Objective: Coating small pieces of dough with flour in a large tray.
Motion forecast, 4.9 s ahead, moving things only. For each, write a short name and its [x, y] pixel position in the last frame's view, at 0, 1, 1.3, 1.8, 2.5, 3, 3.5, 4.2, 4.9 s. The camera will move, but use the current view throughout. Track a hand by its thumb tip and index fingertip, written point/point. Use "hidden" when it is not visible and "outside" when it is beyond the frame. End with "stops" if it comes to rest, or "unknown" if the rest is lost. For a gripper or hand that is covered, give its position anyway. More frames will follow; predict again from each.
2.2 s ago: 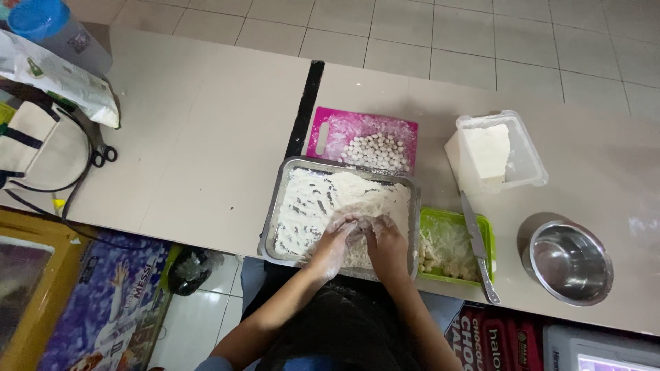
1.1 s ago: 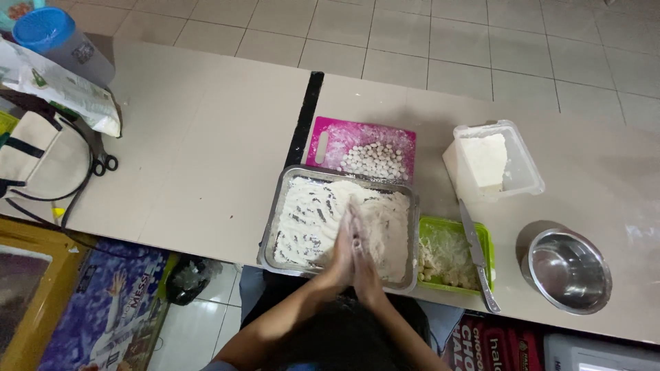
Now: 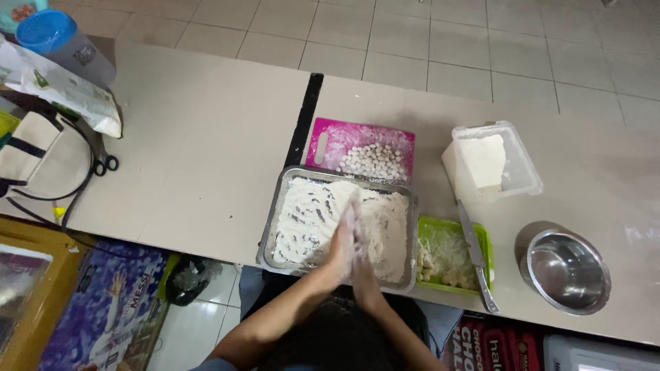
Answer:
left hand: [347, 205]/[351, 200] [362, 217]/[363, 198] [341, 222]/[360, 218] [346, 220]/[360, 227] [346, 218]/[349, 203] [344, 216]/[361, 216] [342, 212]/[361, 216] [345, 216]/[362, 221] [322, 210]/[341, 204]
right hand: [364, 228]/[368, 214] [358, 248]/[361, 223] [358, 242]/[366, 214] [360, 237]/[363, 214] [371, 232]/[370, 212] [350, 245]/[358, 217] [356, 240]/[359, 218] [360, 235]/[366, 213] [359, 221]/[355, 220]

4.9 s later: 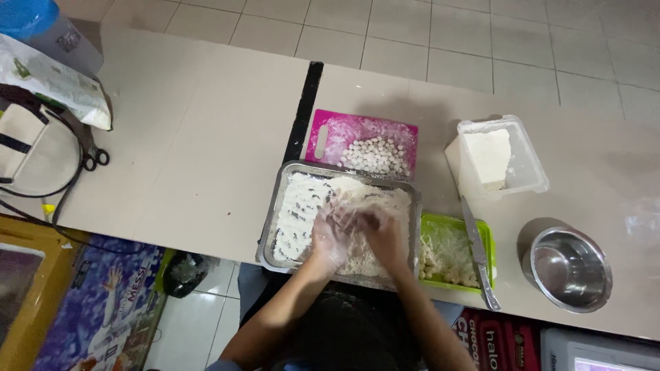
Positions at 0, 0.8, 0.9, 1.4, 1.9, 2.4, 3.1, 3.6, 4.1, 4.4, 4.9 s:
small floured dough pieces: [345, 220] [399, 162] hidden hidden hidden hidden hidden hidden hidden hidden hidden
left hand: [322, 204]/[342, 199] [338, 217]/[344, 210] [341, 220]/[345, 211] [348, 227]/[350, 217] [353, 222]/[362, 217] [352, 234]/[357, 220] [344, 207]/[354, 193] [353, 219]/[368, 218] [354, 224]/[366, 218] [354, 225]/[379, 207] [345, 213]/[366, 208]
right hand: [361, 217]/[356, 215] [393, 172]/[392, 165] [391, 191]/[389, 183] [369, 239]/[378, 224] [369, 229]/[373, 220] [372, 231]/[376, 225] [356, 242]/[358, 216] [360, 241]/[356, 221] [376, 227]/[381, 218] [379, 229]/[381, 213] [370, 232]/[375, 214]

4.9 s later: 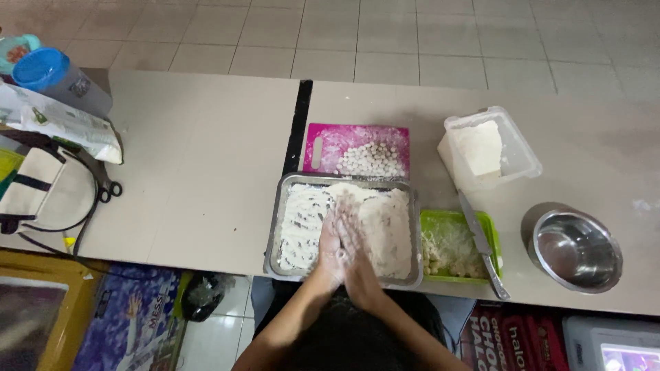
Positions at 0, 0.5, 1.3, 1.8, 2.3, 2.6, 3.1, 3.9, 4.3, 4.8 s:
small floured dough pieces: hidden hidden hidden hidden hidden hidden [340, 219] [396, 152] [395, 152] hidden
left hand: [337, 215]/[359, 209] [339, 218]/[351, 210] [348, 210]/[364, 211] [348, 221]/[360, 206] [349, 230]/[364, 227] [360, 233]/[379, 228] [318, 209]/[342, 201] [325, 215]/[332, 210] [332, 215]/[335, 210] [339, 230]/[323, 203]

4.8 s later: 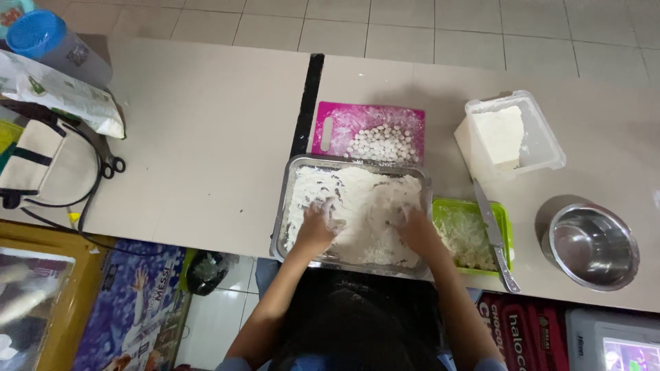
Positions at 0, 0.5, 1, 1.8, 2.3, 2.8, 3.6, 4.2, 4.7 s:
left hand: [345, 227]/[330, 199] [346, 236]/[352, 203] [343, 213]/[348, 193] [346, 216]/[356, 191] [339, 215]/[342, 200] [344, 240]/[342, 202] [338, 221]/[347, 206] [333, 251]/[340, 203] [341, 233]/[346, 206]
right hand: [394, 222]/[401, 210] [364, 234]/[381, 202] [379, 213]/[374, 192] [360, 214]/[365, 194] [370, 214]/[368, 198] [360, 239]/[376, 213] [374, 220]/[379, 215] [367, 264]/[383, 226] [361, 233]/[364, 215]

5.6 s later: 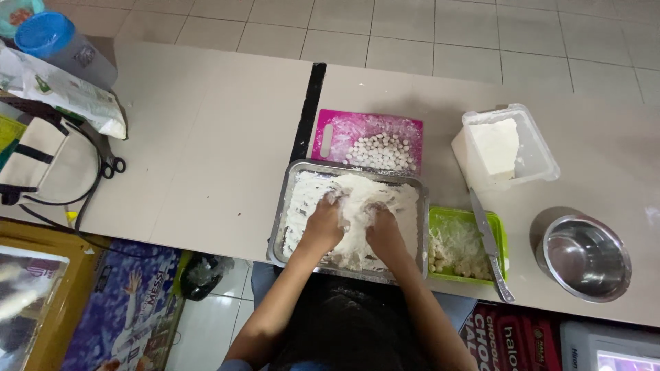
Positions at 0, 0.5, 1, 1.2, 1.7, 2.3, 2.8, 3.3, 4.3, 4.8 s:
small floured dough pieces: hidden [349, 208] [343, 210] [348, 208] [361, 223] [355, 223] hidden hidden hidden hidden
left hand: [343, 222]/[345, 195] [351, 214]/[356, 196] [349, 215]/[350, 202] [350, 215]/[354, 201] [357, 215]/[362, 214] [353, 228]/[361, 208] [348, 207]/[356, 198] [356, 208]/[358, 211] [361, 216]/[372, 217] [359, 222]/[372, 218]
right hand: [369, 228]/[373, 216] [379, 227]/[381, 223] [375, 227]/[379, 209] [376, 233]/[375, 221] [363, 232]/[359, 227] [370, 227]/[371, 225] stops

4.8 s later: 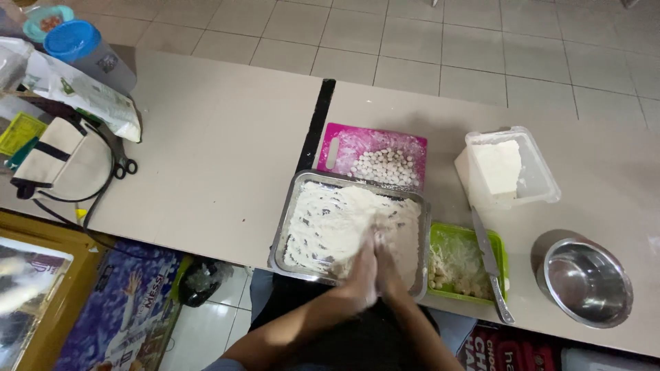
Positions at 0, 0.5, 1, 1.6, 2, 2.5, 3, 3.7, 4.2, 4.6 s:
left hand: [364, 232]/[376, 230] [357, 230]/[373, 234] [353, 222]/[363, 225] [352, 229]/[371, 238] [349, 230]/[366, 225] [351, 233]/[371, 236] [355, 232]/[367, 231] [347, 224]/[362, 217] [344, 227]/[363, 224] [361, 243]/[381, 243]
right hand: [379, 244]/[378, 234] [373, 261]/[372, 249] [368, 265]/[366, 249] [370, 262]/[367, 243] [371, 257]/[365, 239] [370, 252]/[371, 235] [370, 253]/[371, 232] [365, 269]/[364, 244] [366, 258]/[363, 240] [370, 254]/[368, 239]

